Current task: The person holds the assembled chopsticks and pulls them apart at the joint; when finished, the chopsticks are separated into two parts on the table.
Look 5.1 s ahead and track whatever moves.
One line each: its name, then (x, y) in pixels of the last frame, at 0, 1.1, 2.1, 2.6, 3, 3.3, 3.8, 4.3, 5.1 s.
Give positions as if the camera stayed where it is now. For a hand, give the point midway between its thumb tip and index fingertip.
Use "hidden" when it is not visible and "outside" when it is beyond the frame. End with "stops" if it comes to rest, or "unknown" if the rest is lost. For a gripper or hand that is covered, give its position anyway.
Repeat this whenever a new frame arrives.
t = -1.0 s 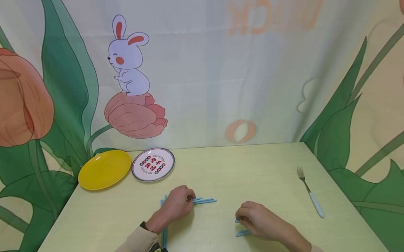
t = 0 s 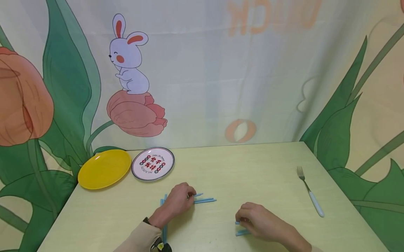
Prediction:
left hand: (195, 190) (197, 188) (197, 189) (198, 191) (199, 191) (199, 192) (199, 192) (198, 193) (186, 199)

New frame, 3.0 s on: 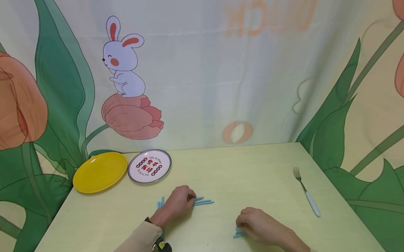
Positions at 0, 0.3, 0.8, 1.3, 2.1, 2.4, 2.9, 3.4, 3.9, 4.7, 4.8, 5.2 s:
left hand: (196, 193) (196, 194) (196, 194) (195, 194) (183, 201) (178, 206) (173, 215) (171, 218) (170, 221) (167, 223) stops

